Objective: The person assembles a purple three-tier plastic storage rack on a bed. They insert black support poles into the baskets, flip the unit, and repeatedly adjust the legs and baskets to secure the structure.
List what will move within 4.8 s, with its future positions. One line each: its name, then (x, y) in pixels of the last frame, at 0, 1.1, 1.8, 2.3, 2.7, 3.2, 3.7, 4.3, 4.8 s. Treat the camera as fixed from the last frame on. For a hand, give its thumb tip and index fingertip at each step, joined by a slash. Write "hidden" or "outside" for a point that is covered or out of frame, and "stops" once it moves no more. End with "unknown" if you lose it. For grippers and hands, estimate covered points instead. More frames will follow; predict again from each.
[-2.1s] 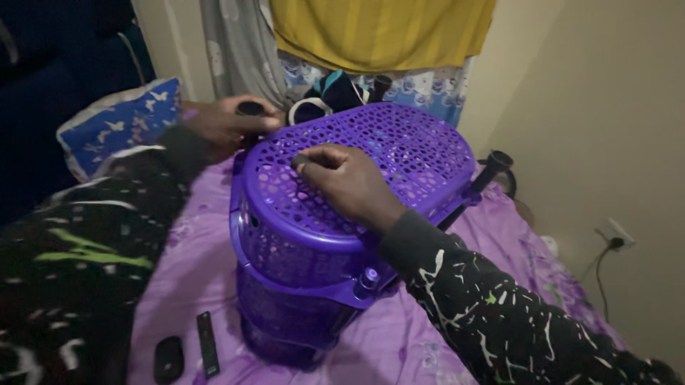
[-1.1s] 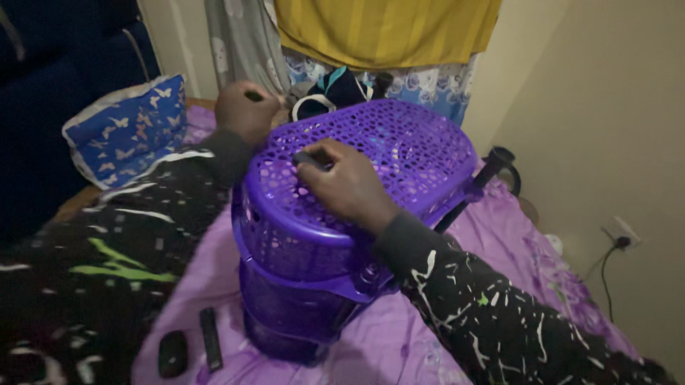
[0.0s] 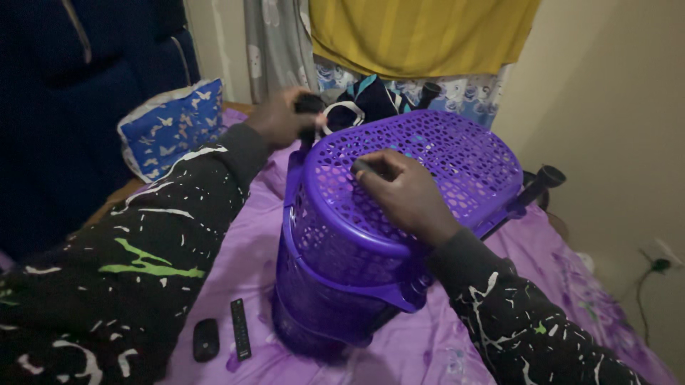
purple three-tier plastic rack: (383, 227) (363, 242) (366, 244) (373, 241) (370, 243) (376, 241) (388, 228) stops
short black plastic leg: (371, 169) (325, 122) (317, 129) (314, 132) (310, 132) (319, 124) stops
short black plastic leg: (308, 115) (279, 187) (290, 162) (293, 164) (294, 167) (295, 167) (258, 157) (411, 174) (414, 181)
left hand: (322, 119)/(318, 100) (301, 191)/(293, 189) (313, 167)/(303, 165) (313, 168)/(312, 167) (314, 173)/(311, 172) (316, 176)/(307, 176) (284, 161)/(251, 160) (408, 194)/(410, 170) (418, 241)/(406, 250)
right hand: (359, 174)/(360, 165) (340, 128)/(341, 113) (332, 139)/(322, 118) (313, 142)/(324, 123) (329, 139)/(311, 113) (342, 135)/(359, 121) (387, 220)/(391, 194) (420, 194)/(421, 154) (436, 172)/(425, 163)

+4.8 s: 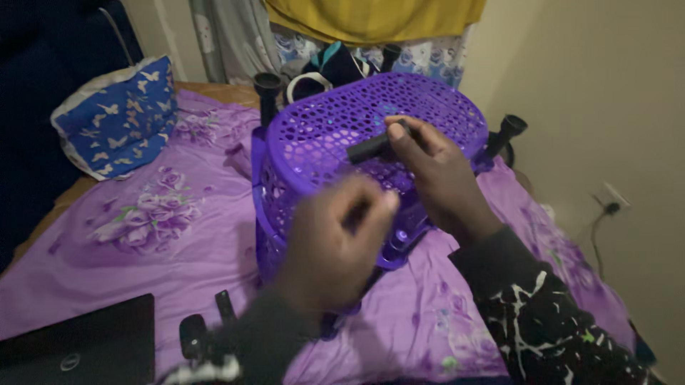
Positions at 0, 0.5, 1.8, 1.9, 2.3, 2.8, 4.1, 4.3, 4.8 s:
purple three-tier plastic rack: (355, 192) (353, 196) (348, 185) stops
short black plastic leg: (377, 145) (385, 147) (393, 198) (394, 197) (390, 194) stops
left hand: (387, 210)/(376, 219) (375, 248)/(381, 255) (363, 225)/(375, 227) (364, 224)/(375, 225) (362, 224)/(375, 227) (359, 225)/(374, 227) (356, 224)/(371, 227) stops
right hand: (399, 133)/(387, 125) (412, 130)/(400, 120) (403, 201)/(390, 155) (400, 201)/(391, 156) (392, 201)/(389, 157) (383, 194)/(388, 165) (375, 183)/(396, 167) (378, 182)/(388, 154) (376, 183)/(384, 158)

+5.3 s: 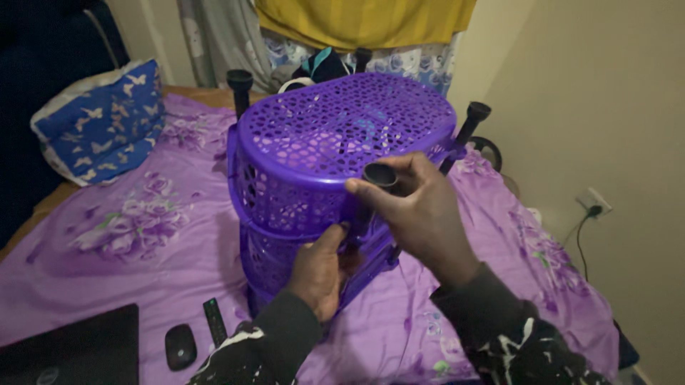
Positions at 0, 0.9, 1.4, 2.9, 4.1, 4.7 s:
purple three-tier plastic rack: (334, 190) (359, 213) (360, 180) (355, 191) stops
short black plastic leg: (241, 92) (299, 55) (312, 30) (312, 63) stops
short black plastic leg: (372, 192) (303, 96) (278, 97) (269, 148) stops
left hand: (343, 226)/(355, 234) (262, 138)/(278, 127) (249, 130)/(260, 123) (437, 207)/(429, 146) (438, 204)/(427, 143) (438, 202)/(428, 140)
right hand: (356, 186)/(375, 168) (523, 147)/(474, 152) (485, 154)/(475, 149) (469, 171)/(458, 157) (471, 161)/(475, 151) (470, 163)/(475, 151)

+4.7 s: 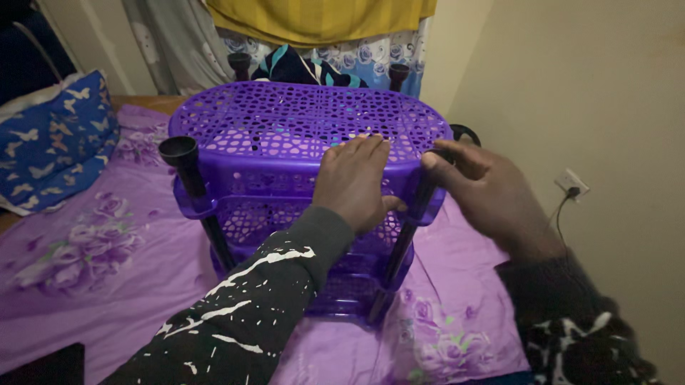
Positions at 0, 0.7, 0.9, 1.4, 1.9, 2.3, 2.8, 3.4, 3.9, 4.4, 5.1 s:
purple three-tier plastic rack: (310, 198) (314, 200) (318, 205) (313, 204) (320, 180) (302, 198) (302, 209) (287, 203) (268, 211) (263, 213) (246, 211)
short black plastic leg: (240, 66) (240, 66) (229, 70) (225, 55) (273, 25) (270, 45) (287, 52) (347, 47) (323, 59) (317, 56) (298, 56)
short black plastic leg: (185, 165) (185, 165) (170, 185) (114, 147) (142, 98) (131, 114) (140, 93) (194, 40) (190, 61) (179, 63) (165, 74)
left hand: (402, 208)/(386, 141) (398, 215)/(382, 145) (392, 221)/(378, 155) (321, 140)/(305, 110) (419, 221)/(419, 256) (329, 230)/(327, 218) (286, 232)/(289, 218) (221, 209)/(228, 185) (181, 199)/(183, 187) (169, 192)/(177, 176) (329, 214)/(327, 210)
right hand: (427, 165)/(435, 150) (477, 128)/(459, 151) (434, 154)/(427, 157) (418, 161)/(404, 147) (439, 139)/(396, 141) (406, 176)/(372, 175) (400, 146)/(394, 135) (394, 169)/(385, 156) (370, 206)/(363, 200) (340, 240)/(334, 232) (331, 239)/(325, 234)

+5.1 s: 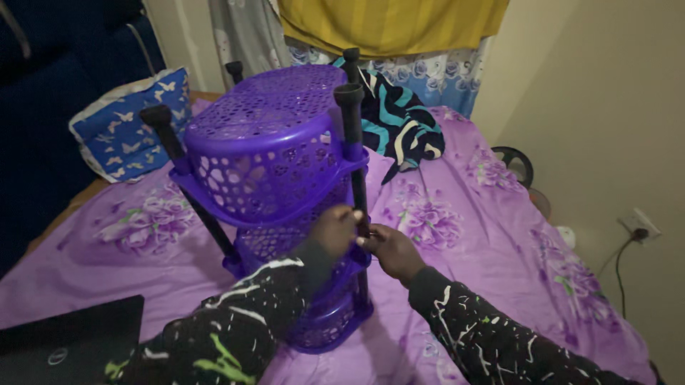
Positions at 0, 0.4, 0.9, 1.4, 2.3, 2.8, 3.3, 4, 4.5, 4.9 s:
purple three-tier plastic rack: (284, 203) (275, 207) (274, 205) (278, 202) (287, 205) (305, 206) (308, 212) (322, 212) (385, 208) (390, 219)
short black plastic leg: (351, 64) (342, 66) (344, 64) (347, 64) (360, 70) (365, 74) (361, 76) (420, 75) (515, 102) (515, 102)
short black plastic leg: (234, 72) (224, 75) (228, 72) (230, 72) (241, 69) (246, 68) (240, 73) (276, 57) (393, 63) (401, 75)
left hand: (360, 217)/(359, 213) (360, 215)/(361, 215) (355, 214)/(356, 213) (361, 223)/(358, 221) (371, 247)/(368, 238) (333, 260)/(334, 279) (292, 236)/(299, 228) (258, 279)/(280, 264) (297, 176)/(308, 171) (314, 183)/(336, 190)
right hand: (359, 241)/(354, 236) (351, 264)/(353, 240) (352, 257)/(354, 239) (356, 258)/(356, 244) (361, 255)/(360, 244) (365, 251)/(370, 249) (375, 241)/(369, 247) (371, 246)/(366, 250) (395, 252)/(395, 254) (393, 259)/(393, 261)

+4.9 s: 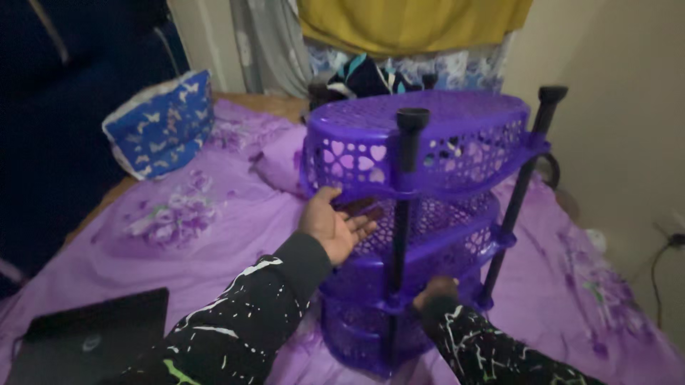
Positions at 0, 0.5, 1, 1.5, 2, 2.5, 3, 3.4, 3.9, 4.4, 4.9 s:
purple three-tier plastic rack: (412, 225) (399, 229) (406, 236) (415, 231) (420, 212) (412, 222) (399, 227) stops
short black plastic leg: (547, 108) (527, 121) (543, 139) (563, 139) (586, 149) (550, 153) (538, 159) stops
short black plastic leg: (429, 81) (415, 96) (423, 102) (435, 97) (457, 79) (434, 95) (424, 97) stops
left hand: (338, 187)/(359, 195) (396, 252)/(392, 247) (399, 279)/(397, 275) (412, 279)/(407, 261) (427, 260)/(423, 252) (390, 242)/(395, 238) (374, 221)/(381, 227) (367, 228)/(380, 245) (368, 232)/(391, 245) stops
right hand: (414, 266)/(413, 267) (412, 283)/(411, 283) (413, 303)/(410, 301) (400, 321)/(385, 323) (395, 302)/(383, 295) (385, 310)/(375, 315) (457, 199)/(452, 207) (387, 181)/(376, 165) (380, 192)/(383, 173) (387, 197)/(409, 176) (382, 193)/(409, 179)

